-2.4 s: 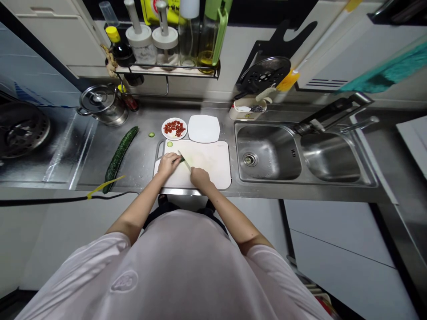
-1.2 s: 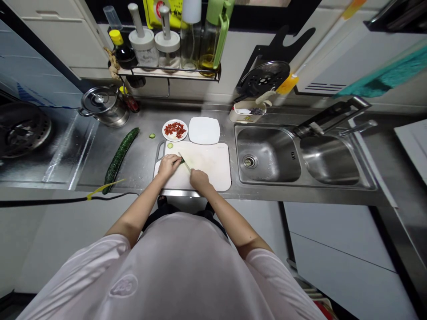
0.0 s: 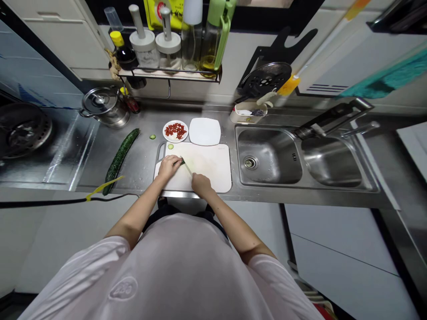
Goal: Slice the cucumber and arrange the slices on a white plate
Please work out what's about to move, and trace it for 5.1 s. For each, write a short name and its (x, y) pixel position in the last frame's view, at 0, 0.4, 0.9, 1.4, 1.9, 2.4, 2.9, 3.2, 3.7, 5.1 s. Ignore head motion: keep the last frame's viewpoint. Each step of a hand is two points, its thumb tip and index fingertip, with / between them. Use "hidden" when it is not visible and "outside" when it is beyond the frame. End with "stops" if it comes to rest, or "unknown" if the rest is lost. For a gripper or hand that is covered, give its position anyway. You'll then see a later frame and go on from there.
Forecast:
kitchen knife with black handle: (189, 170) (188, 168) (189, 171) (189, 170) (187, 166) (191, 172) (195, 172) (197, 171) (200, 176) (203, 171)
thin cucumber slice: hidden hidden hidden hidden hidden hidden hidden (185, 161) (186, 165) (173, 147)
left hand: (181, 162)/(183, 161) (181, 162)/(183, 161) (181, 161)/(183, 161) (180, 162)/(183, 161) (181, 162)/(182, 161) (181, 162)/(182, 161) (179, 161)/(181, 159) (178, 158)/(179, 155) (184, 165)/(184, 162) (173, 148)/(172, 146)
right hand: (196, 179)/(194, 179) (194, 177)/(193, 177) (196, 180)/(194, 180) (195, 179)/(193, 179) (194, 177)/(192, 176) (197, 182)/(196, 181) (202, 178)/(202, 177) (205, 180)/(206, 174) (209, 184)/(210, 174) (213, 181)/(213, 174)

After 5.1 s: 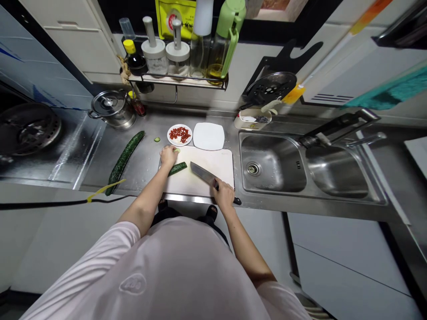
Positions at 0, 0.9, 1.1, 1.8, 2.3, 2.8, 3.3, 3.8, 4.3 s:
kitchen knife with black handle: (206, 176) (195, 171) (192, 170) (193, 173) (194, 175) (193, 173) (190, 169) (193, 174) (190, 170)
left hand: (177, 151)/(176, 150) (184, 166)/(185, 165) stops
right hand: (215, 186)/(216, 179) (200, 180)/(201, 180) (199, 180)/(199, 179) (200, 183)/(199, 182) (201, 185)/(200, 185) (199, 183)/(198, 183) (197, 179)/(195, 179) (200, 185)/(198, 184) (197, 179)/(195, 179)

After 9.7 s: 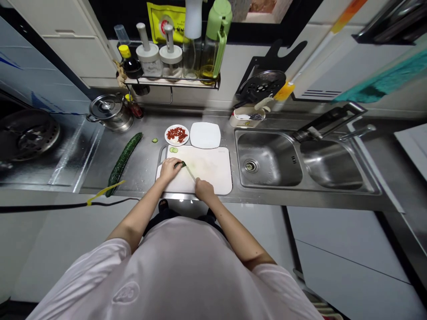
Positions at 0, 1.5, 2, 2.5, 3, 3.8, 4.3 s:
kitchen knife with black handle: (191, 174) (201, 178) (205, 175) (204, 174) (205, 174) (201, 167) (194, 168)
short cut cucumber section: (180, 165) (171, 161) (171, 161) (171, 161) (171, 161) (178, 158) (178, 159)
thin cucumber slice: hidden (189, 166) (177, 153) stops
left hand: (182, 165)/(183, 163) (189, 166)/(189, 165) (175, 155)/(175, 151) (176, 151)/(176, 148) (178, 152)/(178, 150) (179, 162)/(179, 161) (181, 165)/(182, 163)
right hand: (199, 184)/(197, 184) (210, 187)/(211, 177) (214, 186)/(215, 177) (213, 184)/(214, 176) (213, 183)/(214, 176) (208, 178)/(206, 176) (199, 178)/(200, 180)

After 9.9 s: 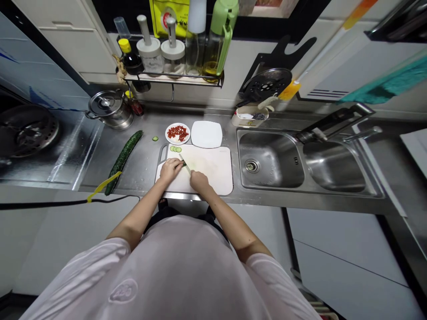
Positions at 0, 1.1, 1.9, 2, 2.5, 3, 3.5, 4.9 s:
kitchen knife with black handle: (187, 167) (190, 172) (187, 167) (186, 166) (189, 172) (186, 167) (188, 170) (191, 175)
right hand: (194, 177)/(192, 176) (197, 182)/(195, 182) (194, 176)/(192, 176) (193, 175)/(191, 175) (196, 182)/(194, 181) (193, 178)/(191, 176) (195, 180)/(193, 179) (200, 189)/(198, 188)

